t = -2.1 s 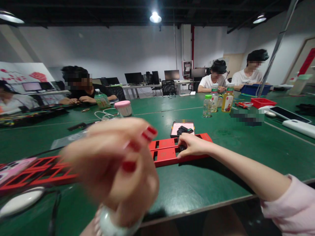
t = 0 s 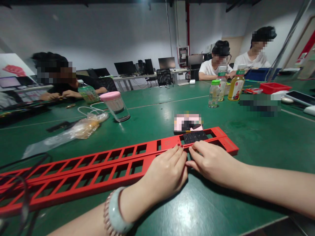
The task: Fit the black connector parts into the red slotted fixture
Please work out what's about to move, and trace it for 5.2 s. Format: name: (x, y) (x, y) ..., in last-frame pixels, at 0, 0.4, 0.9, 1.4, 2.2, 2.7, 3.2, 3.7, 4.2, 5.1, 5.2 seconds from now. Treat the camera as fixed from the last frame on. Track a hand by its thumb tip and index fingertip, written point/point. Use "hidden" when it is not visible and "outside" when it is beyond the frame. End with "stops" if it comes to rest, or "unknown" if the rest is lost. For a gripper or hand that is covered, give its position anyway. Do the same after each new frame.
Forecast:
left hand: (185, 168)/(188, 155) (187, 167)/(190, 155) (187, 168)/(189, 155) (187, 167)/(190, 156) (189, 168)/(190, 154) (189, 167)/(190, 154) (189, 167)/(191, 155) (189, 167)/(191, 154) (189, 167)/(191, 154) (191, 164)/(192, 154) (191, 164)/(192, 154)
right hand: (187, 166)/(191, 160) (191, 161)/(187, 156) (190, 163)/(187, 149) (189, 161)/(187, 148) (196, 158)/(191, 151) (196, 160)/(191, 152) (196, 161)/(190, 154) (197, 158)/(190, 153) (197, 158)/(191, 153) (198, 166)/(194, 158) (198, 167)/(193, 159)

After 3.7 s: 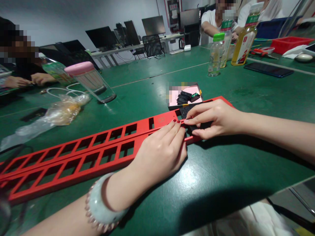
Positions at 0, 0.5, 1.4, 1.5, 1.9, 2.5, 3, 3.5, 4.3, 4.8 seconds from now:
left hand: (185, 145)/(187, 130) (185, 145)/(187, 130) (187, 142)/(188, 130) (187, 142)/(188, 130) (188, 143)/(188, 131) (189, 146)/(188, 135) (191, 149)/(188, 135) (191, 149)/(189, 135) (191, 146)/(187, 134) (190, 146)/(187, 133)
right hand: (194, 134)/(185, 129) (194, 134)/(186, 130) (196, 142)/(190, 135) (196, 144)/(189, 135) (192, 145)/(188, 136) (191, 147)/(190, 151) (191, 155)/(190, 155) (192, 147)/(190, 155) (194, 118)/(188, 122) (193, 114)/(182, 106)

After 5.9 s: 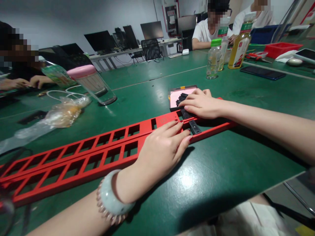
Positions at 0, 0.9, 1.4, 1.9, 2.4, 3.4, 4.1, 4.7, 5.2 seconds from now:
black connector part: hidden (197, 95) (198, 98) (202, 121) (201, 123) (202, 122) (201, 123) stops
left hand: (190, 141)/(190, 135) (187, 136)/(190, 140) (186, 137)/(190, 139) (185, 133)/(189, 137) (184, 132)/(190, 137) (185, 133)/(188, 143) (186, 133)/(187, 144) (186, 133)/(187, 144) (188, 135)/(189, 143)
right hand: (185, 107)/(179, 107) (196, 101)/(191, 96) (197, 102)/(192, 98) (207, 133)/(194, 121) (202, 136)/(200, 120) (202, 134)/(201, 120) (200, 136)/(200, 121) (200, 135)/(198, 123) (200, 136)/(197, 124)

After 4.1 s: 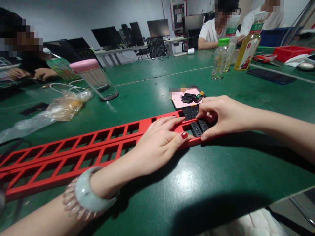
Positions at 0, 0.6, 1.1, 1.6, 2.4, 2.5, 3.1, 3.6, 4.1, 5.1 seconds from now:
left hand: (187, 136)/(187, 147) (187, 136)/(187, 147) (189, 138)/(190, 146) (186, 132)/(192, 135) (188, 143)/(192, 136) (189, 147)/(191, 134) (191, 140)/(186, 137) (190, 135)/(185, 136) (186, 133)/(185, 126) (185, 132)/(186, 128)
right hand: (202, 139)/(203, 124) (202, 139)/(200, 125) (202, 139)/(199, 127) (203, 141)/(200, 130) (194, 145)/(198, 130) (191, 127)/(196, 120) (187, 99)/(180, 97) (185, 104)/(178, 105) (185, 107)/(179, 108) (202, 101)/(194, 95)

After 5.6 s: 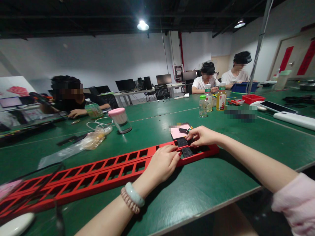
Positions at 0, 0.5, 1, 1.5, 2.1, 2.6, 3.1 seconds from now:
black connector part: (191, 140) (191, 142) (193, 147) (193, 149) stops
right hand: (192, 147)/(187, 142) (193, 150)/(186, 141) (196, 154)/(188, 145) (197, 157)/(191, 148) (195, 157)/(190, 147) (195, 158)/(191, 148) (195, 158)/(195, 150)

